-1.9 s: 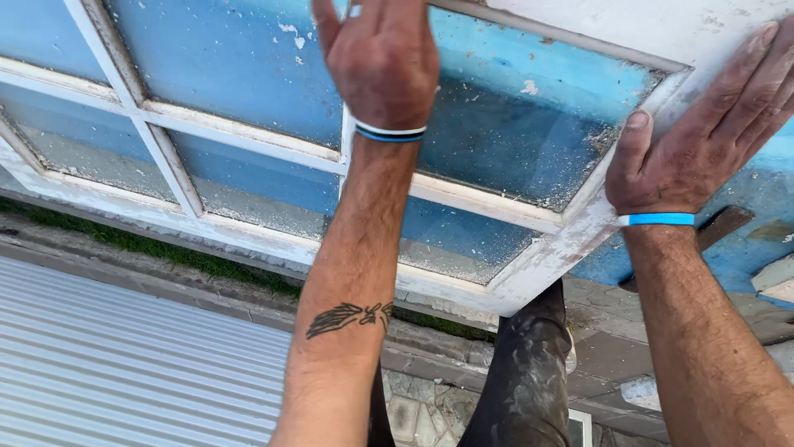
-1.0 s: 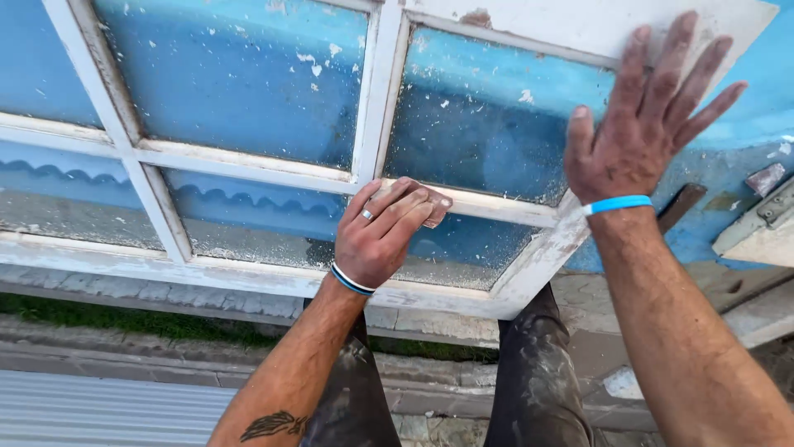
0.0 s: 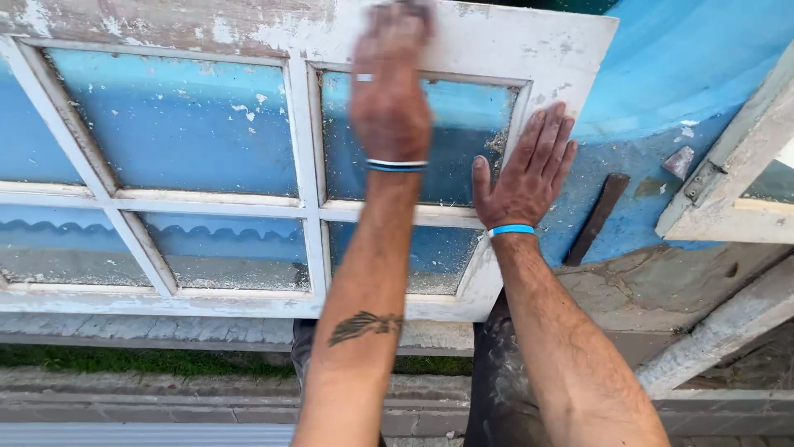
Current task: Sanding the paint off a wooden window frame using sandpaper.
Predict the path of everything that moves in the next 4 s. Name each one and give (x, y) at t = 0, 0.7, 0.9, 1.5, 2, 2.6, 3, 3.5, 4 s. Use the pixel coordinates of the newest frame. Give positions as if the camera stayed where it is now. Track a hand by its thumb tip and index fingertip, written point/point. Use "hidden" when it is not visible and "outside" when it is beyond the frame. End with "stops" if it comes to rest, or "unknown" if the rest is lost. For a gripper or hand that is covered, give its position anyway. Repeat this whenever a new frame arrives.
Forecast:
folded reddish-brown sandpaper: (407, 15) (535, 46) (287, 22) (467, 26) (518, 34) (301, 19) (436, 29) (323, 23) hidden
left hand: (405, 56)/(412, 18) (504, 74)/(533, 53) (270, 50)/(277, 17) (450, 62)/(464, 26) (510, 71)/(513, 34) (309, 50)/(323, 15) (396, 55)/(428, 29) (300, 45)/(315, 20) (184, 41)/(191, 16)

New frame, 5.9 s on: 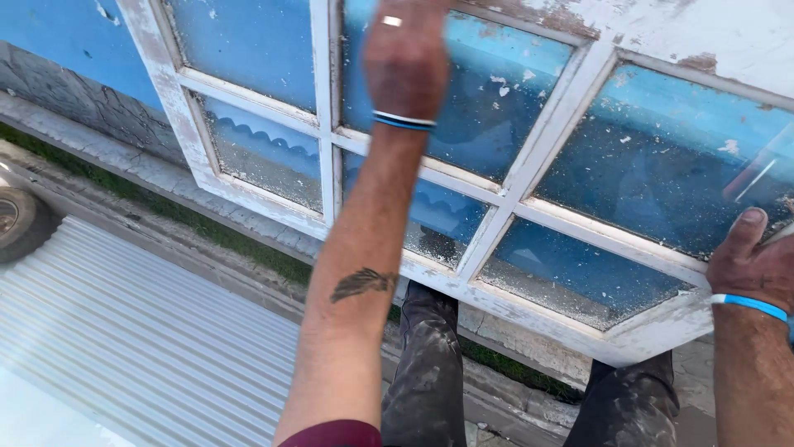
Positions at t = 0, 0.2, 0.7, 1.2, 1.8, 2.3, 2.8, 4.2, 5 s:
folded reddish-brown sandpaper: hidden (594, 32) (551, 34) (722, 238) (782, 177) outside hidden outside outside
left hand: (447, 15)/outside (534, 52)/(556, 32) (539, 35)/(565, 16) (690, 219)/(704, 213) (617, 255)/(635, 250) outside unknown
right hand: (756, 219)/(782, 213) (768, 217)/(751, 222) unknown

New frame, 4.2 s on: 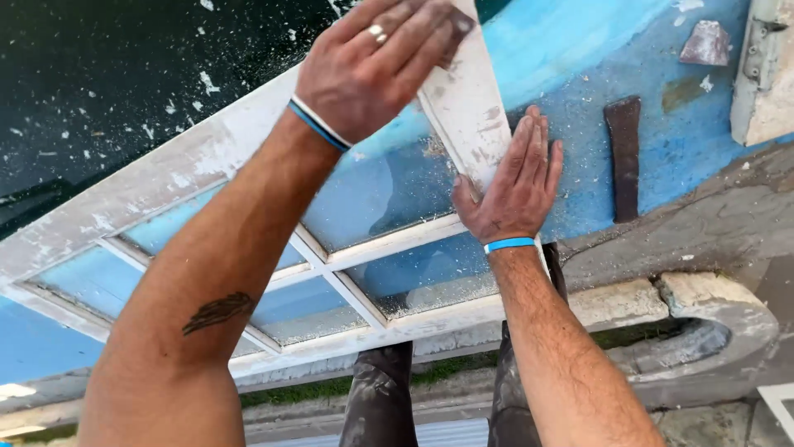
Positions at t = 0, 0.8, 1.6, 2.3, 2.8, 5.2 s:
folded reddish-brown sandpaper: (454, 31) (480, 173) (485, 82) outside (325, 5) hidden
left hand: (462, 80)/(474, 70) (463, 131)/(475, 112) (466, 62)/(493, 41) (309, 30)/outside (316, 36)/(315, 2) unknown
right hand: (463, 164)/(529, 113) (464, 170)/(529, 117) (463, 169)/(528, 117) (455, 164)/(492, 105) (440, 104)/(464, 29) (471, 147)/(512, 94)

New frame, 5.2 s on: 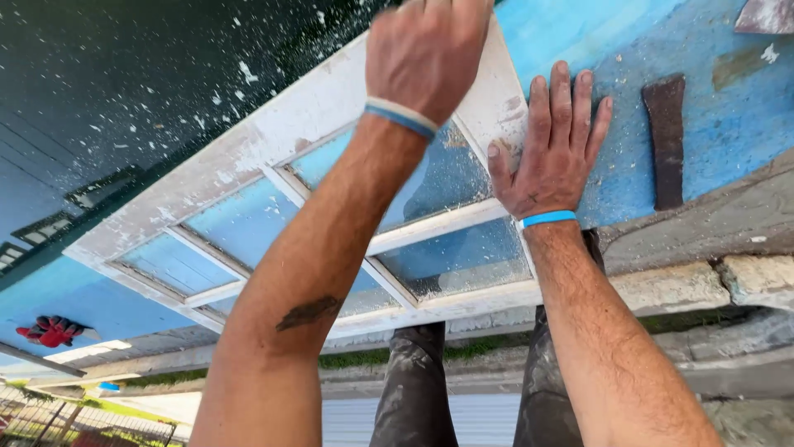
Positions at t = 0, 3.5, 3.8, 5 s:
right hand: (494, 136)/(537, 78) (555, 217)/(607, 172) stops

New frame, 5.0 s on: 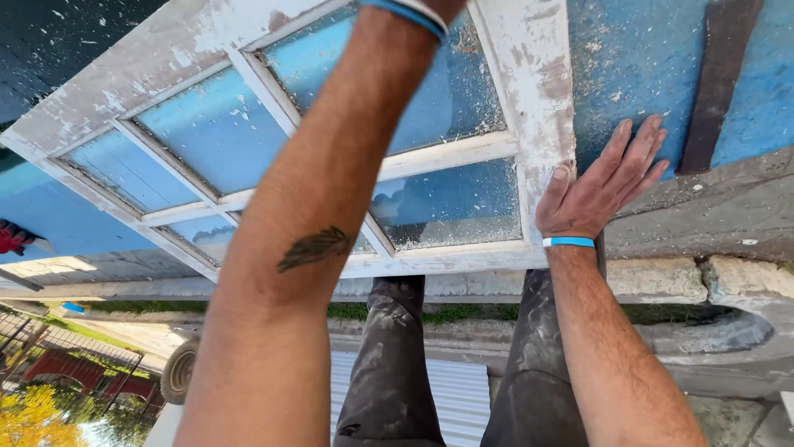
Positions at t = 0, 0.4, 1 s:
left hand: outside (519, 73)/(504, 81) (437, 359)/(423, 370)
right hand: (564, 165)/(626, 120) (567, 164)/(626, 121) outside

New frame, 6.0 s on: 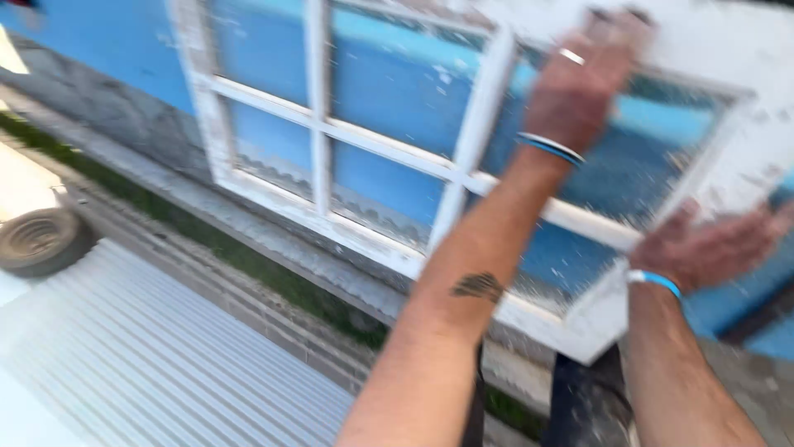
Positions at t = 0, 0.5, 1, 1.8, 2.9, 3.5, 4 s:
folded reddish-brown sandpaper: (624, 25) outside (681, 28) (726, 41) outside (714, 45) hidden
left hand: (602, 57)/(635, 20) outside (659, 47)/(667, 47) (713, 58)/(723, 61) outside (684, 59)/(708, 60) (724, 57)/(752, 60)

